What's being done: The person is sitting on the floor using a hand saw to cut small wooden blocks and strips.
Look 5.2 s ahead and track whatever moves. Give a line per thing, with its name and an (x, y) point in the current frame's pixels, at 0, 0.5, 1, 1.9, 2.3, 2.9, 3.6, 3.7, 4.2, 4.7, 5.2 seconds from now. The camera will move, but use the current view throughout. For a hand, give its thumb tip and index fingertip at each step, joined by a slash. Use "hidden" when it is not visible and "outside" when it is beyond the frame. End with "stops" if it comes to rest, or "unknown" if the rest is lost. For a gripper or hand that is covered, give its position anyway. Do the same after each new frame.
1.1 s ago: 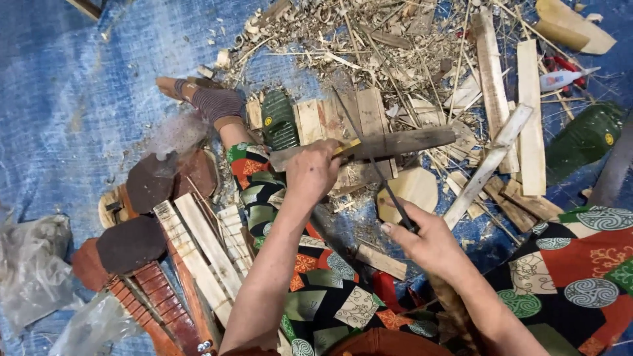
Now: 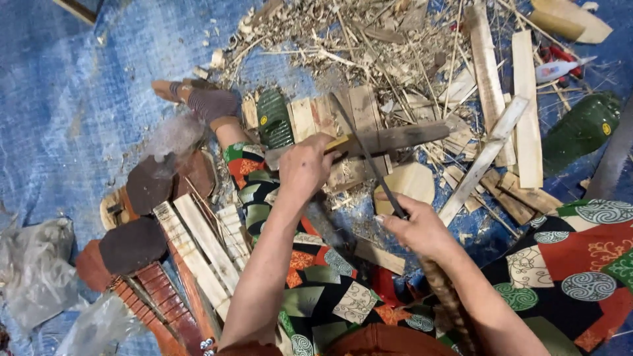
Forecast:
left hand: (334, 153)/(333, 145) (333, 157)/(330, 148) (337, 154)/(331, 145) (334, 156)/(330, 146) (333, 152)/(328, 144) (332, 154)/(329, 144) (331, 161)/(333, 149) (333, 161)/(335, 151) (325, 145)/(323, 136) (326, 146)/(324, 133) (323, 146)/(322, 139)
right hand: (385, 220)/(380, 199) (379, 218)/(384, 218) (386, 237)/(383, 203) (384, 219)/(377, 198) (393, 229)/(388, 198) (381, 217)/(375, 199) (387, 222)/(383, 205) (387, 227)/(380, 208) (380, 219)/(372, 196) (387, 233)/(379, 200) (376, 222)/(371, 200)

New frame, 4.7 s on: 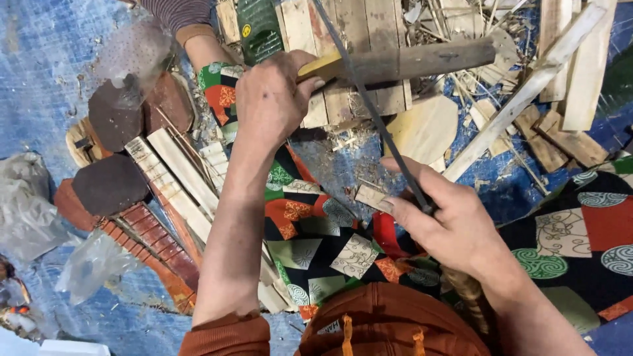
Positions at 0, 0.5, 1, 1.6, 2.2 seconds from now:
long knife with wooden handle: (407, 174) (392, 154) (395, 154) (416, 176) (413, 187)
small yellow wooden piece: (316, 67) (318, 70) (319, 68) (328, 72) (330, 78)
left hand: (316, 80)/(314, 61) (311, 80)/(311, 70) (311, 80)/(309, 67) (326, 86)/(324, 69) (328, 91)/(329, 73)
right hand: (391, 202)/(384, 158) (378, 183)/(373, 153) (381, 182)/(374, 149) (399, 204)/(393, 164) (399, 221)/(387, 173)

